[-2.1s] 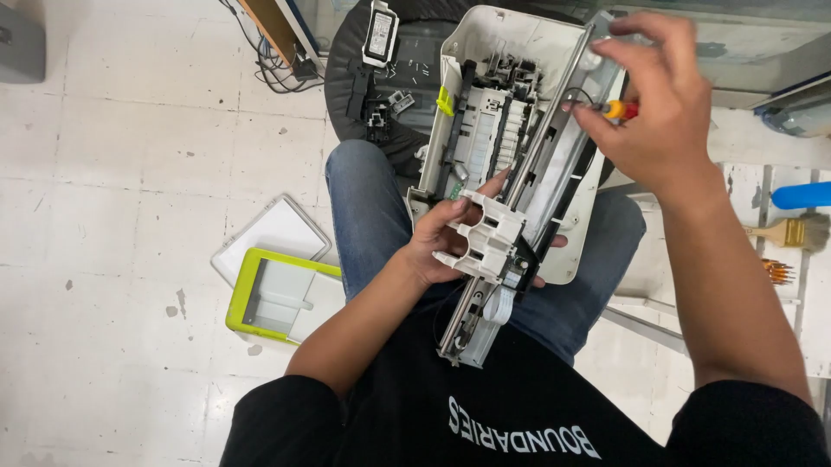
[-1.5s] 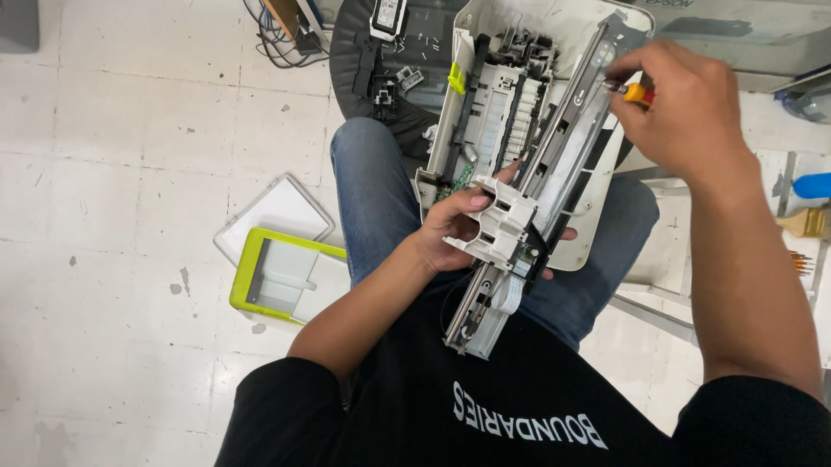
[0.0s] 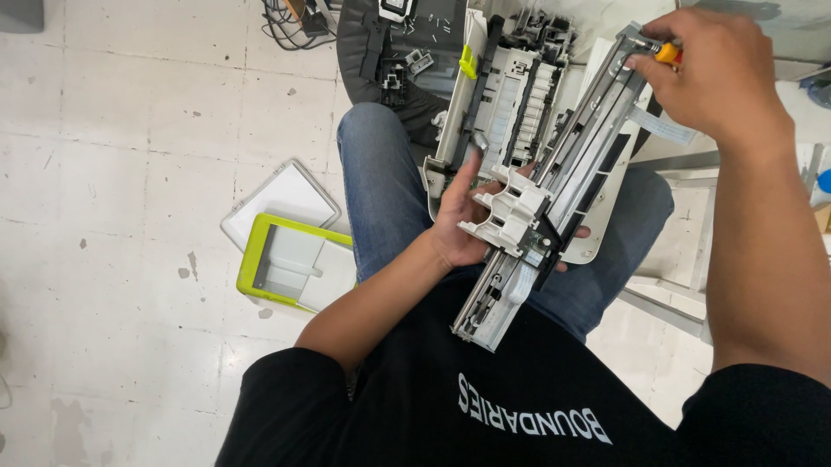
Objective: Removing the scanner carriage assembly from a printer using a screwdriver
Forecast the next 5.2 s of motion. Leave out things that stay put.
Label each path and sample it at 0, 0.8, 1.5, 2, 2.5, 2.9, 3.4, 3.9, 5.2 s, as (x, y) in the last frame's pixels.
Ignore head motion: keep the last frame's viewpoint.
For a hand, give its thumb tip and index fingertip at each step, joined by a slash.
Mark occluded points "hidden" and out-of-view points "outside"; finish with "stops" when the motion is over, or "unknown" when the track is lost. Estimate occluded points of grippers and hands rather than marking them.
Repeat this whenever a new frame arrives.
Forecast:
metal carriage rail assembly with white carriage: (558, 192) (546, 185) (537, 201) (535, 204) (536, 200) (536, 202) (531, 206) (533, 209) (536, 203)
yellow and red screwdriver: (665, 52) (649, 67) (644, 73) (637, 87) (641, 77) (641, 77) (630, 83) (632, 87) (636, 87)
left hand: (470, 148)/(561, 165) (487, 196)/(504, 162) (474, 207)/(510, 163) (455, 229)/(488, 205) (448, 216)/(489, 187) (483, 133)/(528, 116) (456, 198)/(494, 179) (416, 278)/(462, 241) (448, 235)/(482, 211)
right hand: (635, 59)/(653, 34) (619, 66)/(643, 33) (610, 82)/(635, 55) (605, 96)/(637, 60) (609, 80)/(642, 47) (611, 79)/(644, 48) (600, 90)/(629, 58) (602, 94)/(631, 60) (608, 95)/(637, 62)

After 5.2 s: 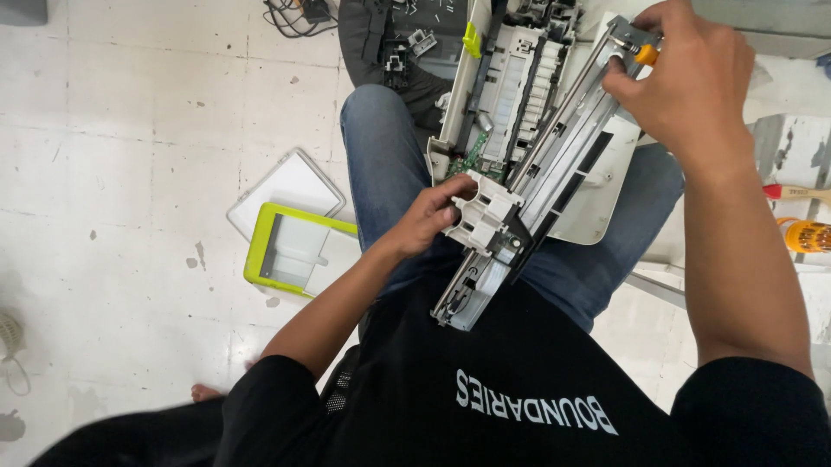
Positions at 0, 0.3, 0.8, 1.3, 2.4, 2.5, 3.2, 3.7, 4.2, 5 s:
yellow and red screwdriver: (645, 54) (645, 50) (645, 49) (650, 58) (626, 62) (625, 60) (648, 58) (655, 75) (651, 73) (668, 60)
left hand: (452, 210)/(486, 188) (440, 233)/(468, 200) (494, 117)/(522, 110) (504, 134)/(526, 128) (498, 160)/(517, 158) (500, 159)/(516, 156) (392, 214)/(465, 193) (439, 251)/(461, 195) (444, 253)/(464, 196) (461, 250)/(467, 180)
right hand: (616, 64)/(647, 28) (617, 60)/(649, 32) (619, 55)/(662, 21) (622, 71)/(652, 35) (604, 65)/(624, 37) (600, 63)/(620, 35) (614, 61)/(639, 26) (627, 76)/(627, 65) (631, 79)/(630, 65) (648, 79)/(660, 60)

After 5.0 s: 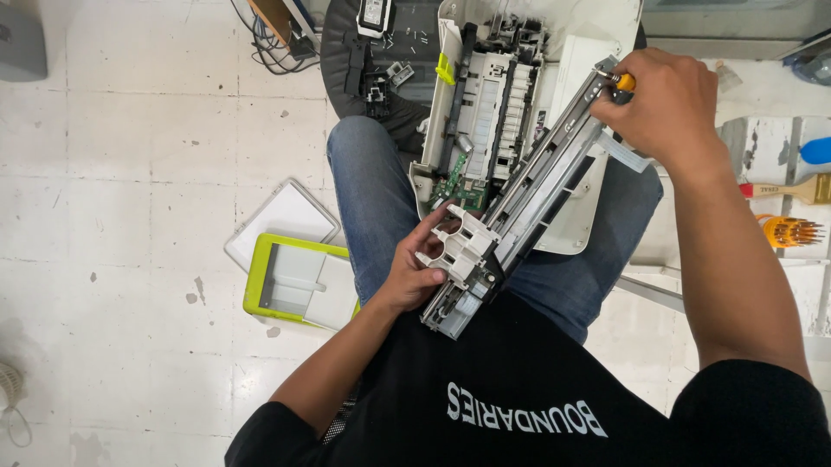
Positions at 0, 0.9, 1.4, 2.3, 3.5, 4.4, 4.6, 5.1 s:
metal carriage rail assembly with white carriage: (522, 202) (524, 170) (460, 129) (425, 82) (500, 97) (454, 102) (439, 105) (424, 106)
yellow and red screwdriver: (625, 82) (623, 69) (604, 84) (575, 145) (588, 212) (523, 226) (513, 229) (508, 224)
left hand: (444, 275)/(446, 206) (417, 199)/(445, 185) (303, 173)/(357, 122) (468, 89)/(386, 73) (513, 119)/(494, 69) (460, 74)/(414, 75) (446, 75)/(402, 79) (451, 89)/(396, 77)
right hand: (608, 100)/(618, 82) (598, 90)/(633, 51) (583, 88)/(602, 58) (554, 141)/(572, 125) (549, 218)/(562, 182) (506, 218)/(502, 218) (494, 224)/(493, 223) (476, 226)/(486, 196)

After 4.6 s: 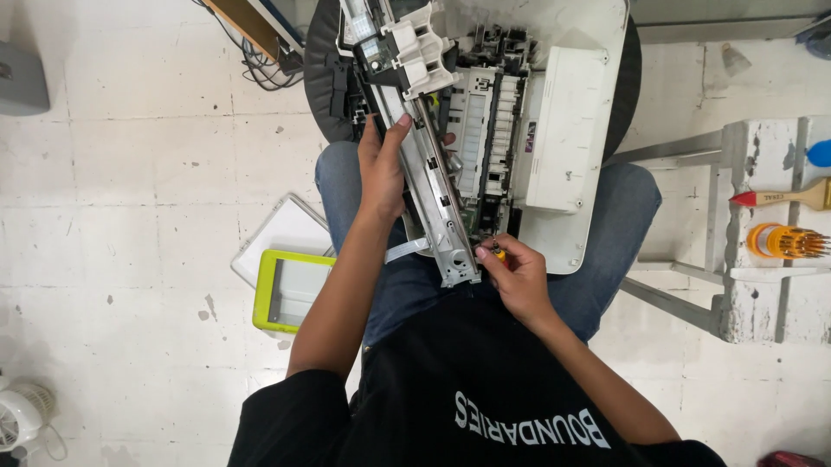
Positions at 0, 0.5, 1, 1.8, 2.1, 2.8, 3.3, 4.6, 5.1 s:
metal carriage rail assembly with white carriage: (413, 136) (398, 138) (435, 137) (436, 133) (436, 132) (471, 122) (484, 126) (500, 139) (493, 136)
yellow and red screwdriver: (499, 254) (492, 250) (528, 225) (516, 242) (516, 245) (511, 237) stops
left hand: (413, 114)/(375, 111) (420, 125)/(369, 108) (449, 127)/(411, 98) (462, 116)/(413, 94) (457, 114)/(405, 93) (473, 103)/(434, 78) (495, 121)/(452, 95) (511, 133)/(473, 108) (506, 130)/(465, 109)
right hand: (479, 250)/(479, 248) (460, 254)/(469, 222) (504, 211)/(517, 187) (489, 231)/(497, 224) (488, 238)/(492, 231) (486, 234)/(503, 220) (495, 238)/(505, 231) (504, 246)/(514, 238) (493, 240)/(506, 233)

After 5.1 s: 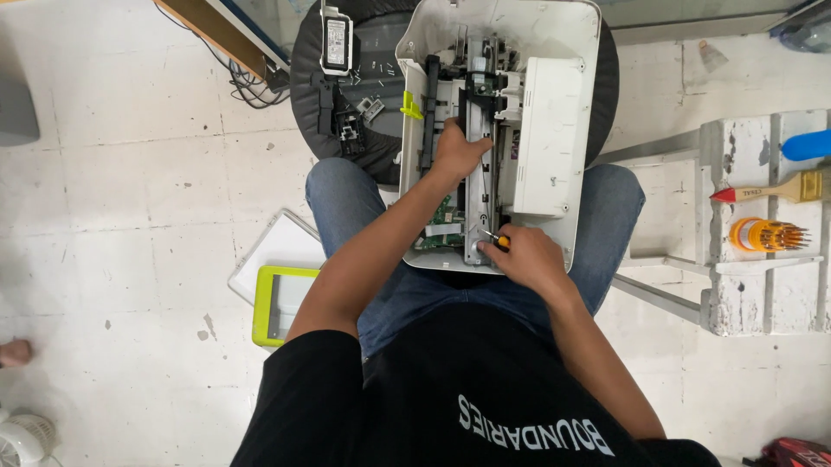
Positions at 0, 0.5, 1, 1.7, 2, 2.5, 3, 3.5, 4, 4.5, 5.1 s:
yellow and red screwdriver: (501, 241) (513, 248) (509, 250) (516, 233) (492, 232) (488, 232) (496, 260) (503, 257) (508, 257) (513, 257) (516, 256)
small silver cylindrical motor: hidden hidden hidden hidden hidden hidden hidden hidden (443, 176) (448, 180) (466, 184)
left hand: (491, 140)/(451, 121) (490, 133)/(453, 119) (488, 133)/(451, 119) (491, 145)/(454, 118) (491, 144)/(451, 116) (490, 143)/(453, 118) (489, 144)/(452, 117) (485, 130)/(455, 117) (431, 165)/(440, 159) (435, 179)/(436, 172) (468, 194)/(476, 172)
right hand: (484, 249)/(497, 241) (489, 262)/(501, 244) (486, 266)/(501, 241) (497, 230)/(504, 219) (494, 240)/(498, 233) (485, 239)/(488, 228) (482, 269)/(484, 243) (497, 264)/(494, 254) (499, 261)/(496, 253) stops

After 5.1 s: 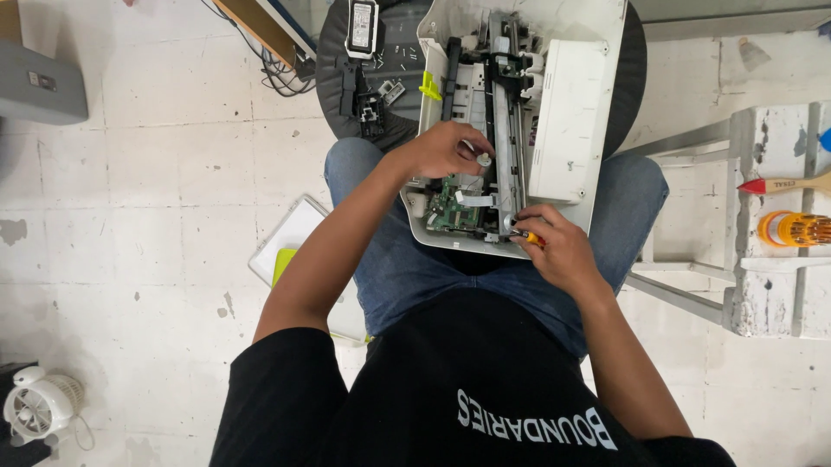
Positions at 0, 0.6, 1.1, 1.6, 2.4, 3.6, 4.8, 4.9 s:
small silver cylindrical motor: (483, 161) hidden hidden hidden (481, 228) hidden hidden hidden
left hand: (484, 171)/(494, 150) (490, 196)/(495, 180) (489, 209)/(488, 204) (491, 215)/(489, 206) (493, 217)/(493, 212) (494, 230)/(476, 213) (500, 219)/(498, 207) (501, 214)/(498, 206)
right hand: (515, 240)/(513, 229) (516, 236)/(515, 225) (513, 231)/(511, 220) (505, 220)/(506, 211) (515, 223)/(524, 221) stops

